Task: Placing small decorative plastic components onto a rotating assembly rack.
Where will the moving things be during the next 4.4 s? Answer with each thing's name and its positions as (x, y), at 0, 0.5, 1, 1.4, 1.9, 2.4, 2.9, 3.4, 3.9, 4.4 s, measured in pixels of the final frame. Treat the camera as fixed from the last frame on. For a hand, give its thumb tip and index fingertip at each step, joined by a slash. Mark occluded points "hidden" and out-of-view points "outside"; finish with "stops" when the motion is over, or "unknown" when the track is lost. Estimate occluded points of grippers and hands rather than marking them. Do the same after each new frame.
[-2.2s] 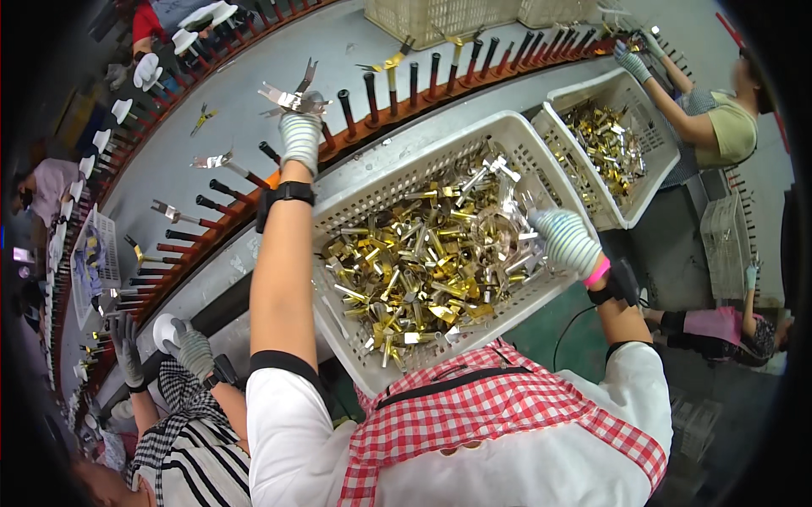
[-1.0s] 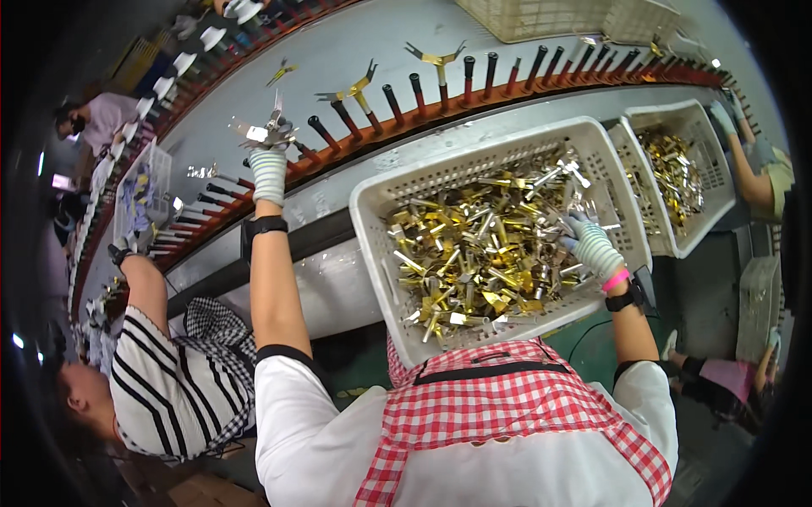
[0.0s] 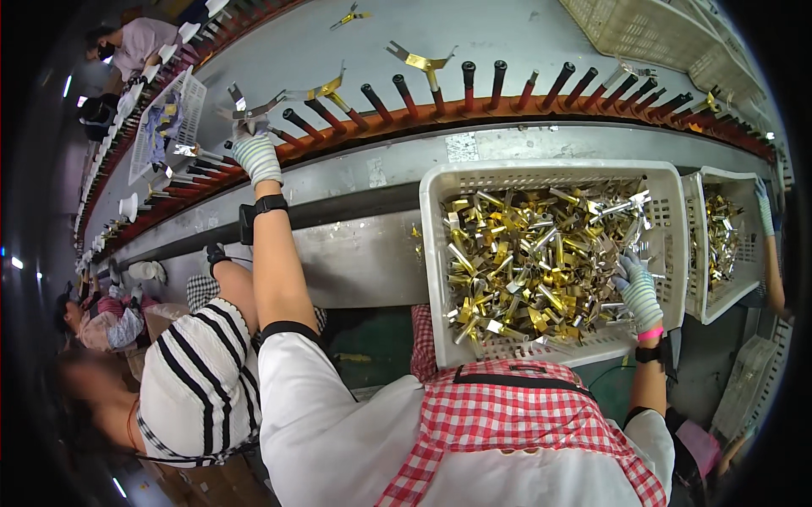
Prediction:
bunch of silver forked plastic pieces: (250, 112) (260, 166) (395, 62) (367, 73) (357, 69) (357, 69) hidden hidden hidden hidden
handful of shiny forked plastic pieces: hidden hidden (638, 240) (645, 215) (582, 224) (650, 181) (621, 190) (615, 196) (553, 69) (464, 53)
silver forked plastic piece: hidden hidden hidden hidden (676, 198) (436, 42) (365, 57) (457, 47) (457, 47) hidden
left hand: (258, 115)/(246, 118) (278, 157)/(290, 157) (409, 69)/(408, 67) (367, 94)/(358, 92) (564, 204)/(562, 196) (439, 67)/(440, 62) (390, 70)/(390, 69) (502, 187)/(502, 149) (573, 87)/(574, 81) (482, 63)/(472, 61)
right hand: (618, 282)/(621, 257) (617, 272)/(621, 251) (642, 271)/(645, 246) (636, 233)/(629, 223) (593, 236)/(595, 187) (646, 202)/(618, 188) (623, 213)/(592, 207) (607, 227)/(589, 234) (629, 242)/(607, 231) (699, 234)/(692, 225)

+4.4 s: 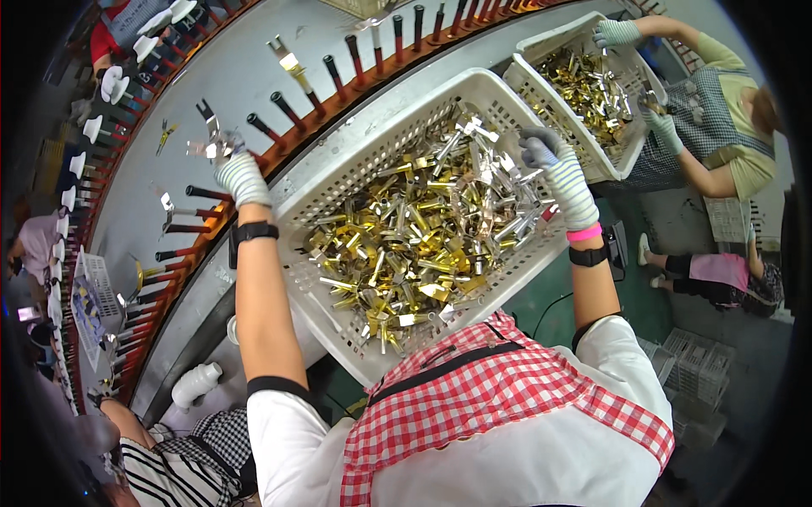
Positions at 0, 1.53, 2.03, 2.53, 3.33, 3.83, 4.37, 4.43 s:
handful of shiny forked plastic pieces: (218, 139) (354, 225) (221, 130) (238, 175) (248, 202) (349, 221) (305, 199) (291, 171)
silver forked plastic piece: hidden hidden hidden hidden (444, 146) (428, 199) hidden hidden
left hand: (235, 137)/(230, 139) (376, 237)/(396, 213) (237, 129)/(234, 116) (260, 159)/(259, 156) (281, 179)/(265, 161) (365, 244)/(367, 234) (331, 190)/(342, 178) (322, 168)/(331, 151)
right hand: (530, 142)/(520, 135) (405, 262)/(390, 265) (450, 232)/(434, 224) (480, 141)/(467, 122) (469, 168)/(466, 151) (444, 207)/(430, 189) (420, 207)/(413, 205) (426, 202)/(419, 203)

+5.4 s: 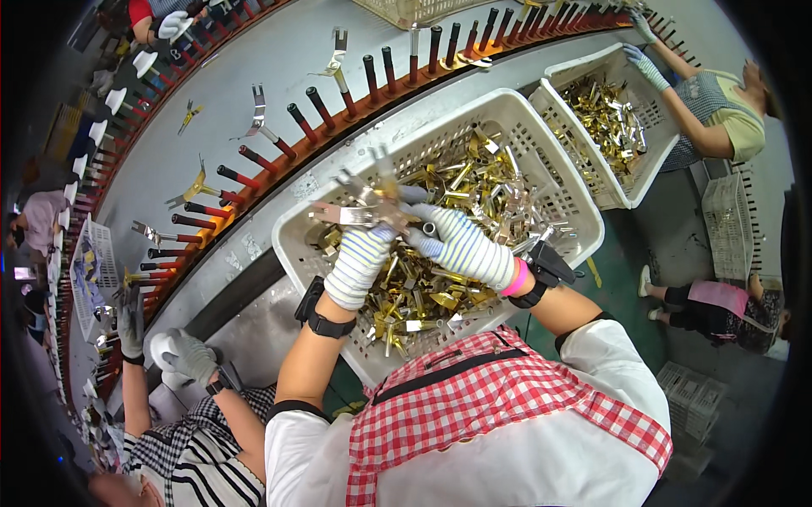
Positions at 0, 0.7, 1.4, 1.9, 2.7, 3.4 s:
handful of shiny forked plastic pieces: (368, 205) (318, 148) (280, 105) (280, 108) (357, 160) (485, 183)
silver forked plastic piece: hidden hidden (517, 196) (459, 156) hidden hidden
left hand: (403, 207)/(411, 195) (431, 271)/(444, 248) (329, 88)/(320, 74) (295, 108)/(289, 104) (383, 179)/(392, 160) (493, 198)/(500, 188)
right hand: (411, 236)/(406, 214) (441, 309)/(415, 275) (516, 196)/(516, 187) (482, 142)/(473, 141) (461, 158)/(447, 144) (583, 298)/(572, 279)

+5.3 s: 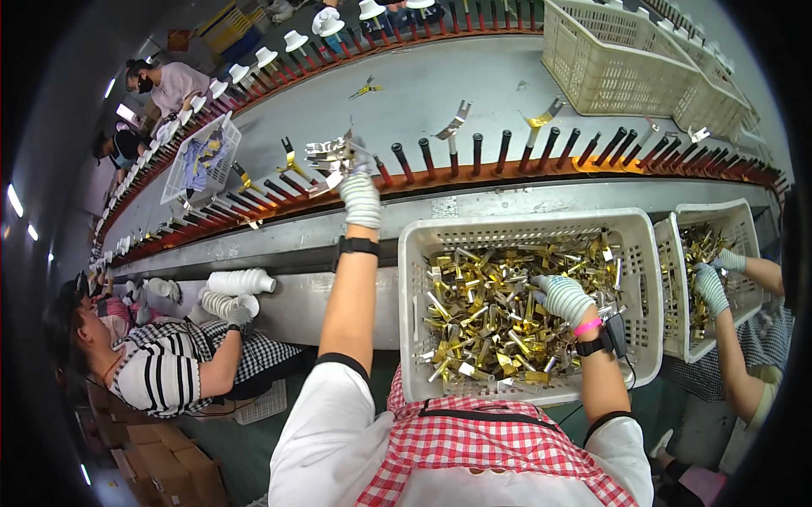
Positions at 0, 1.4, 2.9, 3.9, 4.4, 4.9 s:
handful of shiny forked plastic pieces: (332, 158) (467, 121) (495, 235) (446, 131) (553, 256) (556, 267)
left hand: (366, 161)/(360, 154) (472, 124)/(464, 117) (516, 250)/(515, 240) (469, 142)/(460, 140) (545, 264)/(545, 254) (566, 282)/(563, 269)
right hand: (535, 294)/(537, 283) (543, 270)/(542, 263) (562, 253)/(553, 243) (571, 256)/(565, 243) (578, 246)/(569, 232) (608, 230)/(588, 220)

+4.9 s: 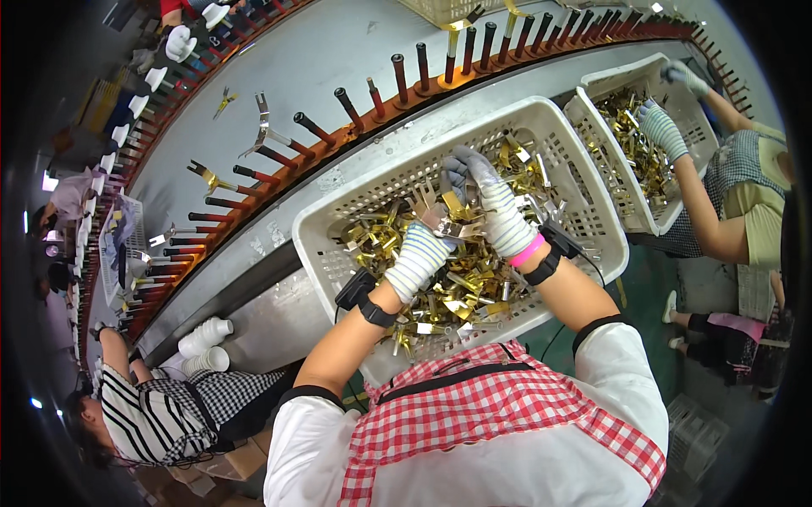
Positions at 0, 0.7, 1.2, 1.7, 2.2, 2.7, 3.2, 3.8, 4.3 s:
handful of shiny forked plastic pieces: (440, 215) (276, 126) (251, 184) (258, 197) (259, 194) (258, 198) (260, 188) (247, 138) (264, 151)
silver forked plastic piece: hidden hidden hidden hidden hidden (407, 253) (397, 237) (387, 227) (420, 257)
left hand: (459, 229)/(451, 214) (293, 125)/(287, 124) (284, 164)/(276, 163) (276, 178)/(268, 174) (280, 176)/(274, 170) (285, 180)/(275, 175) (287, 173)/(279, 166) (271, 140)/(268, 131) (279, 152)/(270, 150)
right hand: (476, 155)/(453, 148) (467, 151)/(450, 154) (449, 245)/(423, 237) (426, 250)/(419, 239) (424, 254)/(421, 244) (426, 268)/(410, 263) (415, 245)/(413, 232) (404, 247)/(396, 228) (440, 290)/(432, 282)

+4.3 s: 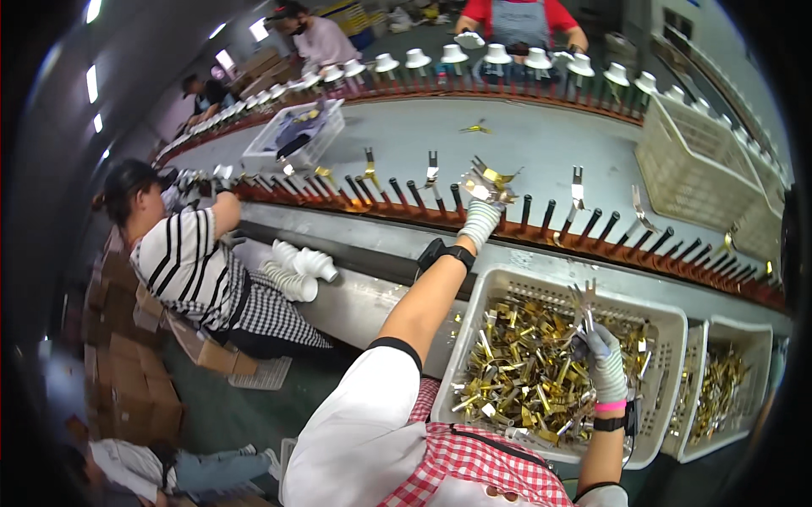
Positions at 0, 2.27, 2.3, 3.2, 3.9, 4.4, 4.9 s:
handful of shiny forked plastic pieces: (488, 185) (445, 176) (443, 177) (449, 245) (457, 247) (532, 336) (465, 248)
silver forked plastic piece: hidden (615, 228) (617, 229) (458, 191) stops
gold forked plastic piece: hidden hidden hidden hidden (496, 296) (560, 347) (492, 241)
left hand: (502, 194)/(491, 187) (460, 176)/(453, 177) (463, 176)/(457, 177) (458, 242)/(457, 226) (455, 246)/(454, 234) (540, 311)/(557, 298) (494, 261)/(492, 256)
right hand: (592, 329)/(577, 329) (580, 251)/(576, 245) (586, 241)/(582, 235) (505, 223)/(507, 218) (492, 303)/(494, 299) (572, 317)/(563, 323) (648, 296)/(638, 294)

